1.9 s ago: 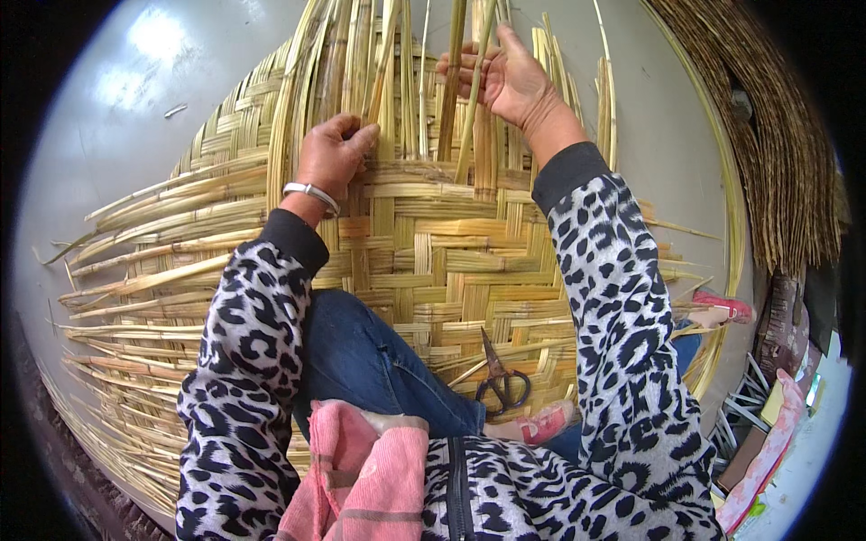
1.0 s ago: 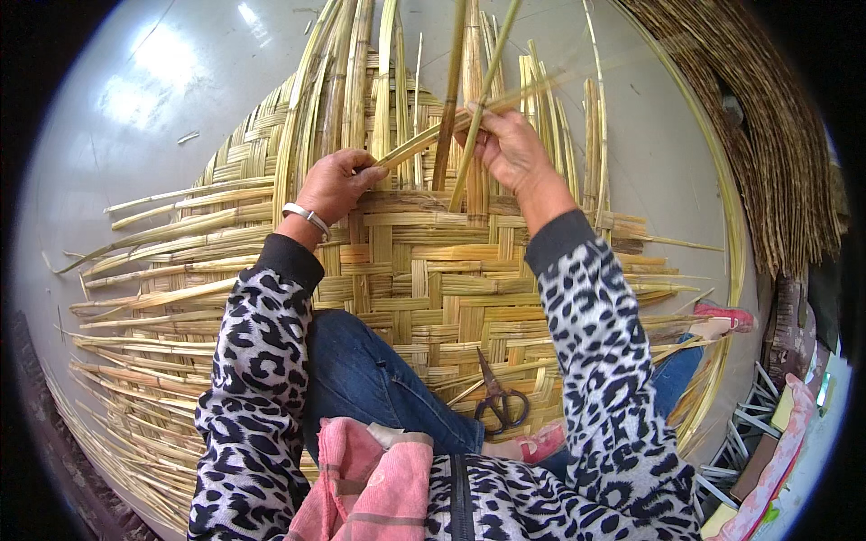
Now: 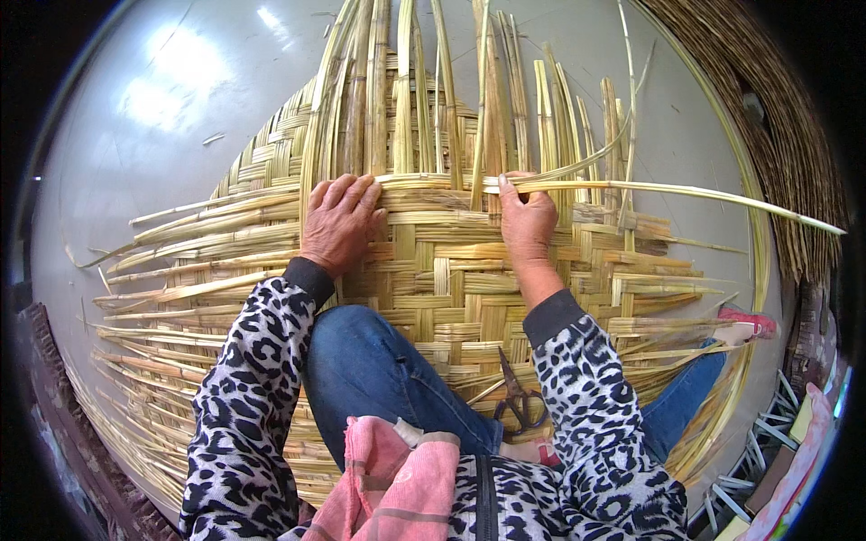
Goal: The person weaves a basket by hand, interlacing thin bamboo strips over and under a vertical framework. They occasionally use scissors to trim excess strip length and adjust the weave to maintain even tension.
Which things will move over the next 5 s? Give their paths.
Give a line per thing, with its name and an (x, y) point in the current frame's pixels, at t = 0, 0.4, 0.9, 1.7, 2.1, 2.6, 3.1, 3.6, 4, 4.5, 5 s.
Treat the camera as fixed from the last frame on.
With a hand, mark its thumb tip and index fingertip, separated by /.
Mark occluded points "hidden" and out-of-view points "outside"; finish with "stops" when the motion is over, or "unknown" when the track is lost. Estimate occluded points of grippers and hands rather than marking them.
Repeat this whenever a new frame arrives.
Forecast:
pair of long thin pale bamboo strips: (548, 184) (567, 177) (654, 197) (537, 97) (502, 90) (498, 95) (502, 93) (506, 99) (571, 107) (594, 111) (619, 179)
left hand: (382, 213)/(381, 182) (386, 215)/(392, 181) (422, 188)/(426, 175) (510, 164)/(496, 168) (503, 159)/(494, 171) (501, 157)/(492, 169) (504, 155)/(493, 167) (502, 159)/(492, 167) (508, 173)/(499, 171) (509, 171)/(499, 167) (505, 167)/(511, 155)
right hand: (502, 178)/(509, 179) (504, 174)/(506, 174) (673, 181)/(663, 176) (546, 134)/(547, 134) (533, 144)/(545, 132) (520, 148)/(521, 143) (523, 148)/(533, 144) (528, 152)/(528, 142) (534, 144)/(531, 137) (556, 146)/(557, 124) (570, 177)/(568, 169)

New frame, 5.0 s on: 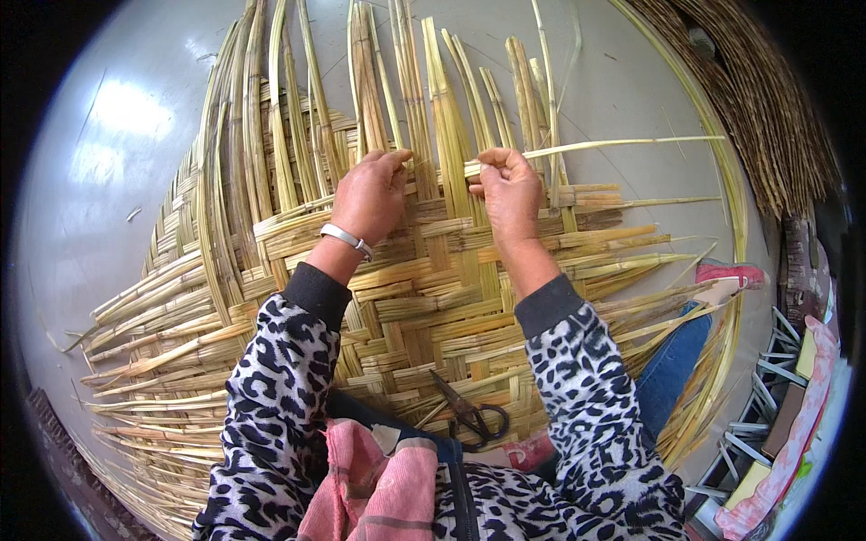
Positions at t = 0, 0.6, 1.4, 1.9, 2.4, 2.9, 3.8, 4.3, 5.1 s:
pair of long thin pale bamboo strips: (541, 153) (554, 144) (617, 186) (611, 177) (598, 155) (589, 119) (475, 59) (571, 113) (610, 138)
left hand: (402, 171)/(408, 155) (390, 218)/(384, 183) (400, 207)/(402, 186) (485, 171)/(479, 167) (492, 174)/(482, 175) (484, 159)/(474, 164) (473, 152)/(460, 154) (489, 160)/(479, 154) (497, 160)/(485, 157)
right hand: (484, 162)/(479, 154) (474, 174)/(470, 166) (611, 185)/(607, 173) (614, 188)/(618, 178) (565, 146)/(557, 140) (518, 139)/(517, 134) (511, 143)/(510, 138) (520, 136)/(518, 135) (549, 140)/(545, 131)

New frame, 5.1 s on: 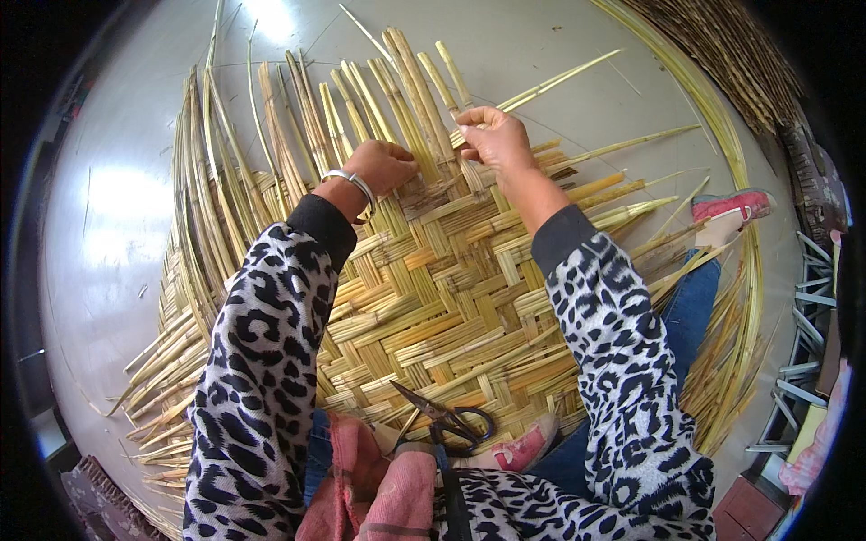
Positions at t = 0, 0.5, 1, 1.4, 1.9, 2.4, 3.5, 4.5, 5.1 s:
pair of long thin pale bamboo strips: (517, 101) (539, 138) (561, 141) (524, 155) stops
left hand: (417, 166)/(410, 166) (411, 175)/(404, 166) (478, 159)/(476, 148) (475, 219)/(477, 189) (476, 228)/(474, 197) (468, 234)/(466, 201) (304, 447)/(284, 428) (267, 278)/(265, 264) (311, 208)/(299, 197)
right hand: (459, 127)/(455, 120) (485, 155)/(483, 150) (511, 156)/(502, 147) (505, 201)/(500, 186) (500, 203)/(490, 192) (493, 218)/(488, 195) (480, 331)/(469, 324) (448, 422)/(449, 407) (404, 362)/(405, 346)

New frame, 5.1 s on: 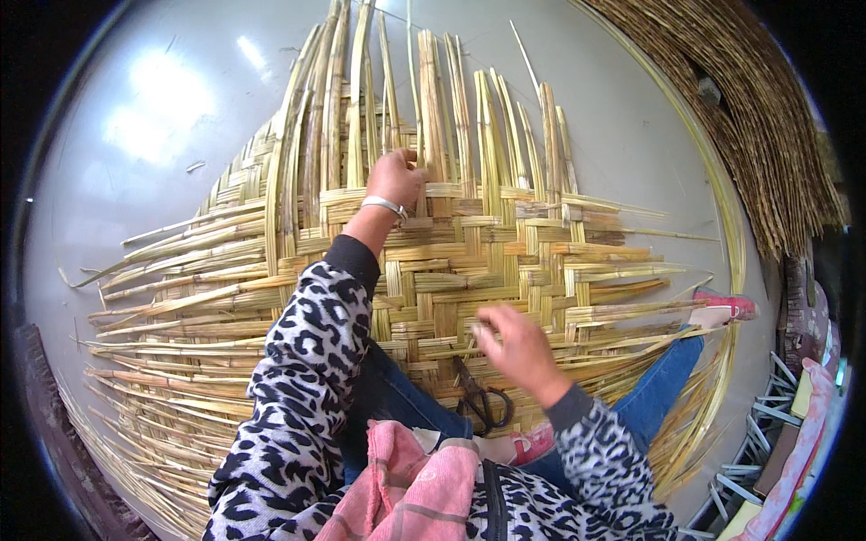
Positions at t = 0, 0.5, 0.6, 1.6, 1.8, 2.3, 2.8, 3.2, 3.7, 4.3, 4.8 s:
narrow yellow-green bamboo strip: (415, 101) (428, 117) (429, 118) (442, 104) (449, 107) (440, 107) (396, 111) (431, 113) (409, 117) (422, 117) (432, 106)
left hand: (425, 170)/(413, 157) (428, 170)/(422, 169) (431, 172)/(425, 172) (425, 147)/(432, 160) (422, 145)/(430, 157) (428, 147)/(436, 161) (423, 166)/(411, 167) (430, 194)/(419, 192) (430, 194)/(414, 191) (431, 188)/(417, 190) (430, 188)/(412, 184)
right hand: (480, 326)/(483, 314) (430, 126)/(426, 127) (428, 125)/(424, 129) (429, 119)/(432, 120) (438, 119)/(439, 124) (433, 121)/(441, 124) (396, 120)/(410, 117) (422, 116)/(437, 113) (410, 127)/(422, 120) (413, 132)/(420, 125) (426, 50)/(433, 46)

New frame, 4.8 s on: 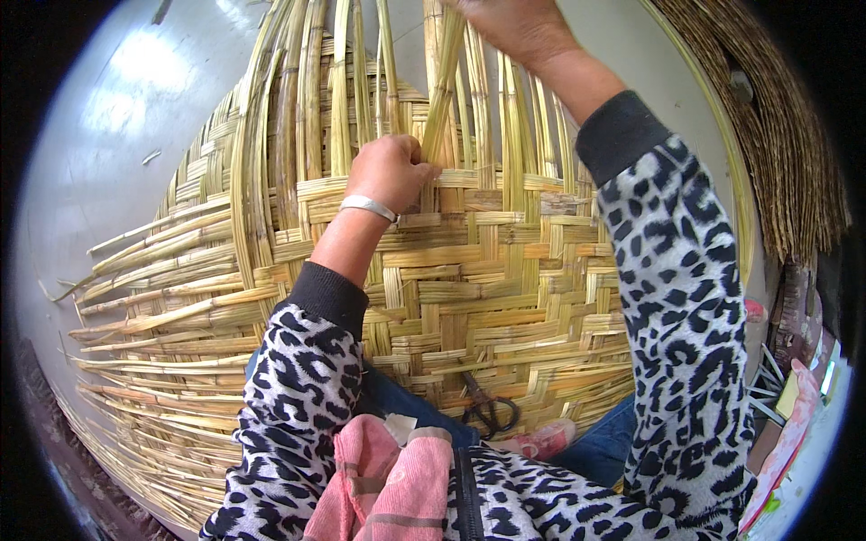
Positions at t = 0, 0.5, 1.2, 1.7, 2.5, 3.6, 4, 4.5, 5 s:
black-handled scissors: (482, 404) (482, 404) (482, 404) (482, 404) (483, 397) outside outside outside outside
narrow yellow-green bamboo strip: (447, 68) (480, 22) hidden hidden hidden hidden hidden hidden hidden
long wide flat bamboo strip: (152, 250) (152, 250) (115, 254) (94, 254) hidden outside outside outside outside
left hand: (436, 169)/(413, 162) (443, 151)/(431, 151) (131, 239)/(135, 247) (84, 257)/(94, 253) unknown

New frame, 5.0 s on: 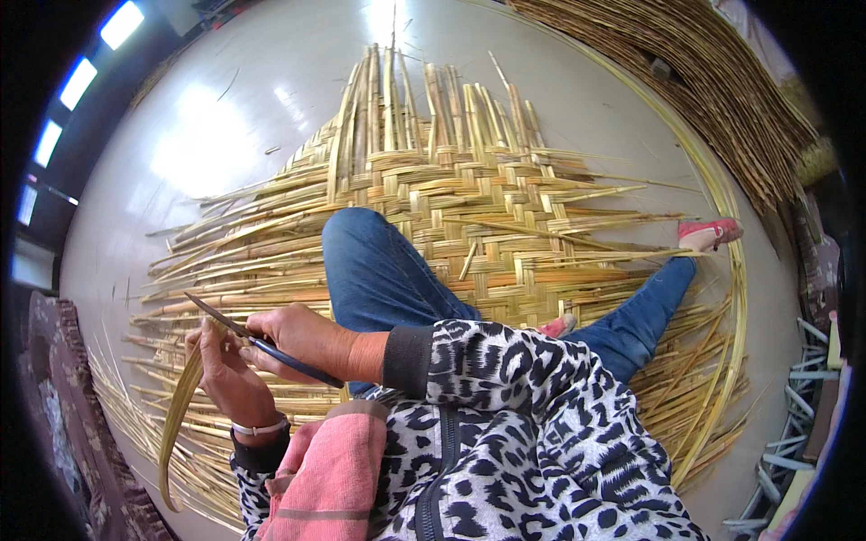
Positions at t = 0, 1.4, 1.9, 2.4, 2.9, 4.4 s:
black-handled scissors: (254, 341) (494, 298) stops
long wide flat bamboo strip: (181, 399) (448, 254) (426, 239) (420, 224) (432, 208) (432, 208)
left hand: (214, 326)/(214, 318) (389, 243)/(419, 252) (335, 199)/(336, 201) (302, 203)/(306, 207) (294, 342)/(297, 350) (295, 496)/(297, 506)
right hand: (246, 355)/(254, 345) (553, 236)/(537, 234) (552, 241)/(543, 236) (552, 224)/(543, 218) (542, 224)/(529, 228) (556, 262)/(550, 268)

